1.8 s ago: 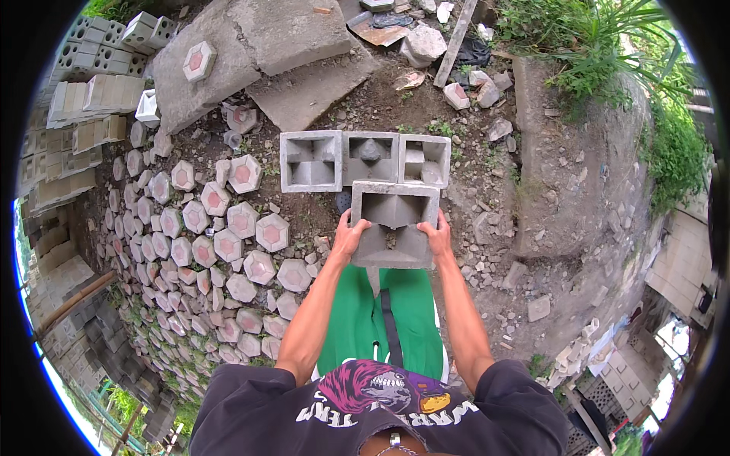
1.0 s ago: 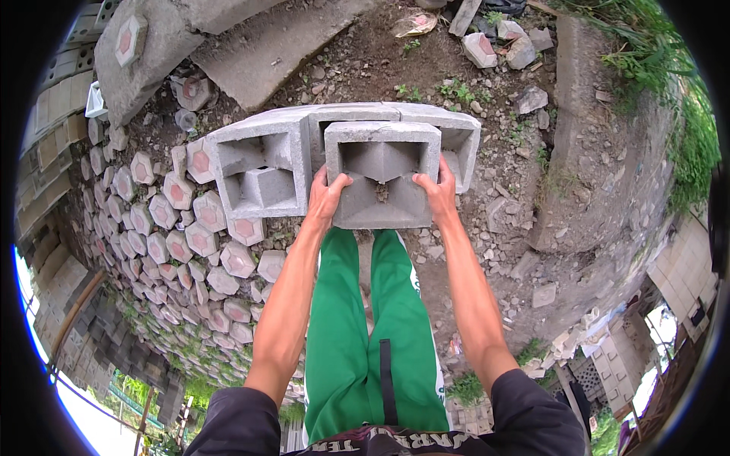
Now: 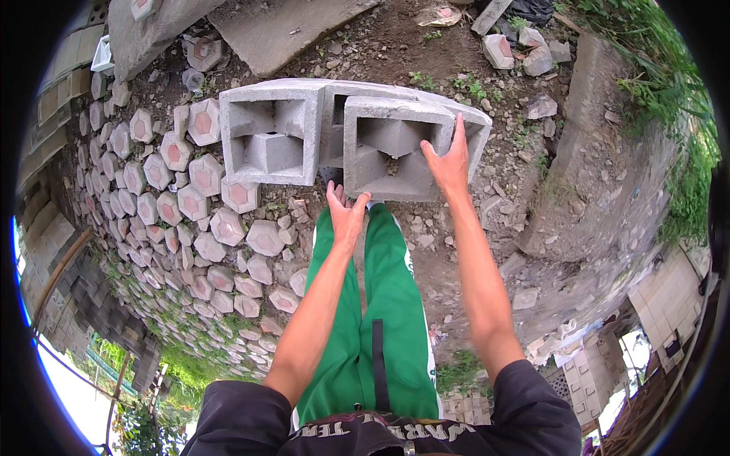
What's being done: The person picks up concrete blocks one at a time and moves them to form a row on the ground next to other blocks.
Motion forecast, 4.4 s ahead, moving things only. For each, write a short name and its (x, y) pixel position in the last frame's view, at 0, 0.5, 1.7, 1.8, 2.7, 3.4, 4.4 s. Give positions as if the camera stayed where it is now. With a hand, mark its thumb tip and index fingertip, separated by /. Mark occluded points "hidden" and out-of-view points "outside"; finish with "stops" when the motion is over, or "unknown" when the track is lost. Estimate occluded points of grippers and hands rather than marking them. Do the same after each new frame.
gray concrete block with pointed inner pattern: (396, 150) (394, 150) (370, 138) (368, 140) (367, 142) (364, 138) (398, 317)
left hand: (369, 192)/(331, 178) (387, 176)/(377, 179) (361, 166)/(353, 165) (361, 166)/(353, 164) (325, 154)/(331, 153) (321, 153)/(327, 169) (442, 336)/(413, 323)
right hand: (427, 143)/(458, 115) (429, 119)/(408, 98) (411, 107)/(386, 85) (410, 107)/(385, 85) (409, 148)/(419, 136) (399, 157)/(409, 148) (459, 376)/(460, 359)

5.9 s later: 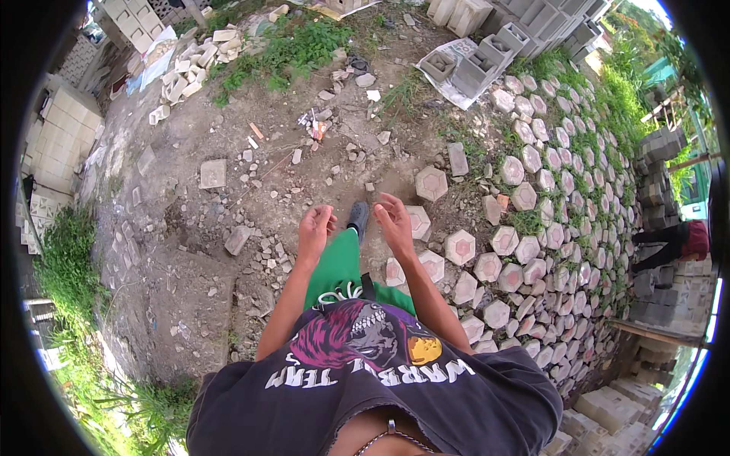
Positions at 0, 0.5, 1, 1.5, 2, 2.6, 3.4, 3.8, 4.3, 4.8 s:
gray concrete block with stepped inner pattern: (484, 62) (484, 62) (484, 62) (484, 62) (484, 62) (484, 62) (475, 71) (478, 68) (491, 23) (470, 2)
left hand: (327, 207)/(332, 211) (377, 104)/(379, 110) (415, 82)/(414, 88) (441, 46)/(442, 52) (465, 28)/(463, 33) (469, 54)/(463, 53) (463, 69)/(460, 64) (462, 64)/(460, 61) (473, 21)/(469, 16) (456, 6)/(448, 3)
right hand: (378, 207)/(381, 195) (425, 133)/(429, 131) (455, 105)/(457, 107) (475, 67)/(476, 70) (493, 45)/(494, 50) (492, 66)/(493, 72) (481, 80)/(485, 83) (482, 77)/(487, 81) (501, 35)/(506, 39) (486, 10)/(485, 10)

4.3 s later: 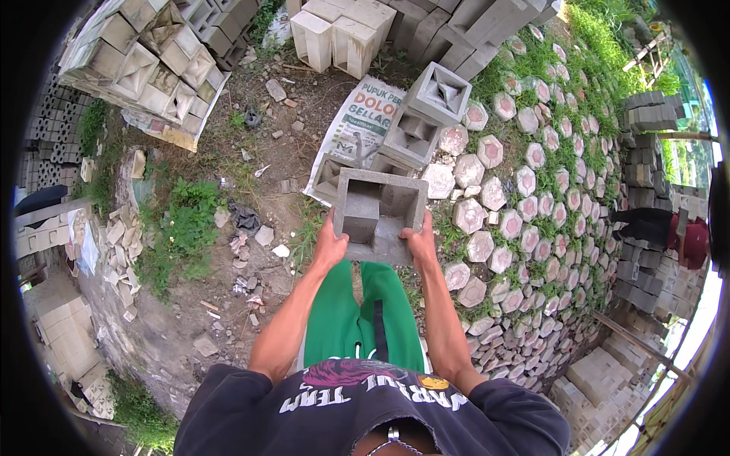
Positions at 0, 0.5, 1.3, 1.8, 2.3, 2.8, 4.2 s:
gray concrete block with stepped inner pattern: (380, 217) (318, 253) (224, 332) (244, 361) (277, 390) (304, 421) outside
left hand: (344, 236)/(336, 205) (299, 284)/(285, 257) (252, 355)/(237, 354) (279, 364)/(278, 376) (303, 378)/(316, 390) (325, 411)/(337, 418) (332, 455)/outside
right hand: (402, 233)/(418, 208) (355, 255)/(358, 216) (232, 308)/(214, 290) (230, 339)/(220, 336) (256, 376)/(253, 378) (284, 409)/(280, 411) (305, 454)/(300, 451)

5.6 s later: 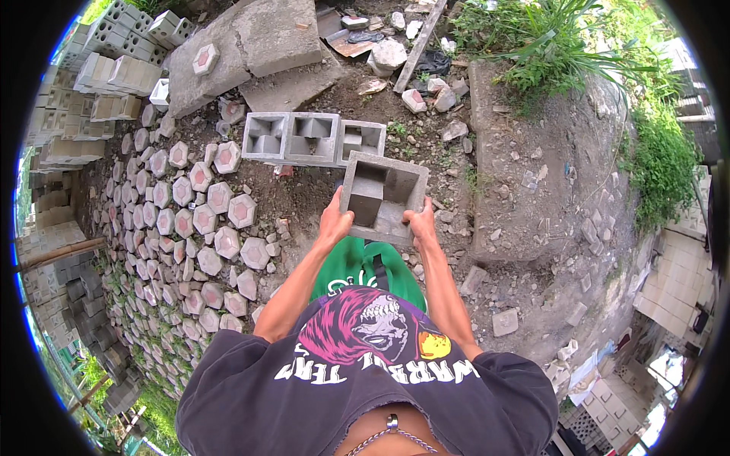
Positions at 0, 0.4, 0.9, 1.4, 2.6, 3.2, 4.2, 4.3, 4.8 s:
gray concrete block with stepped inner pattern: (382, 198) (378, 168) (373, 149) (371, 148) (369, 147) (363, 146) (357, 145) (358, 144) (363, 133)
left hand: (348, 217)/(339, 187) (349, 181)/(341, 158) (351, 165)/(343, 145) (349, 163)/(341, 145) (320, 163)/(344, 162) (315, 161)/(328, 148) (304, 163)/(324, 153) (305, 165)/(323, 168) (365, 143)/(358, 141)
right hand: (404, 217)/(418, 195) (395, 184)/(409, 170) (390, 163)/(398, 151) (388, 161)/(396, 149) (402, 135)/(389, 138) (395, 133)/(380, 135) (381, 129)/(389, 138) (381, 133)/(387, 139) (392, 147)/(400, 141)

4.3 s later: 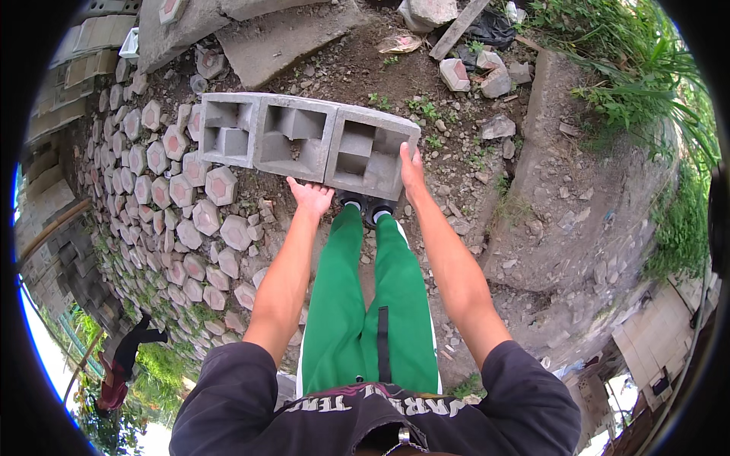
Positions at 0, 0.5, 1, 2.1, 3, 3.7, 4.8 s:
left hand: (289, 171)/(316, 169) (377, 191)/(368, 172) (426, 262)/(434, 214) (373, 431)/(382, 426) (332, 439)/(334, 435) (303, 442)/(304, 439) (274, 441)/(276, 439)
right hand: (406, 144)/(413, 144) (420, 202)/(434, 181) (490, 284)/(513, 256) (336, 426)/(335, 418) (315, 434)/(308, 426) (290, 436)/(285, 430) (263, 439)/(259, 433)

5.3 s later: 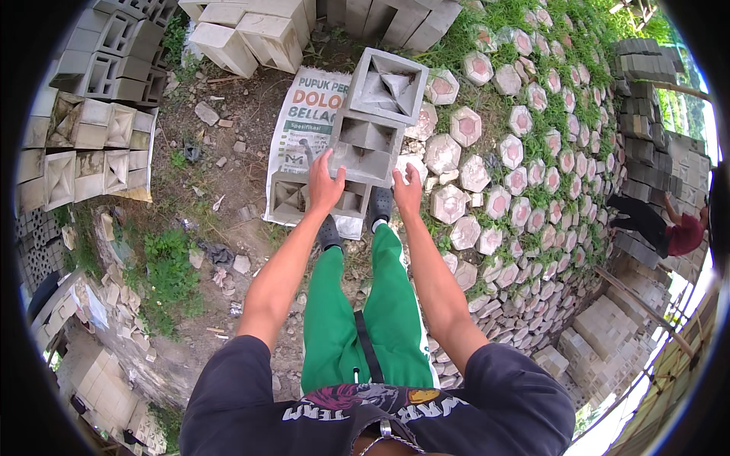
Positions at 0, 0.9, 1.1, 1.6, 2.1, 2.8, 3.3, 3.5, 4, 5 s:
gray concrete block with ridged inner pattern: (366, 148) (367, 158) (367, 185) (377, 229) (348, 294) (318, 403) (325, 422) (320, 424) (319, 430) (366, 436)
left hand: (344, 169)/(332, 152) (342, 149)/(333, 141) (339, 182)/(329, 175) (339, 235)/(318, 215) (324, 308)/(318, 298) (327, 410)/(325, 406) (344, 426)/(344, 422) (341, 427)/(342, 423) (338, 434)/(341, 430) (378, 436)/(384, 430)
right hand: (394, 169)/(406, 164) (387, 157)/(396, 142) (390, 180)/(399, 157) (409, 215)/(405, 191) (367, 277)/(350, 253) (305, 400)/(291, 391) (308, 424)/(301, 418) (303, 426)/(299, 422) (305, 433)/(299, 426) (356, 441)/(354, 437)

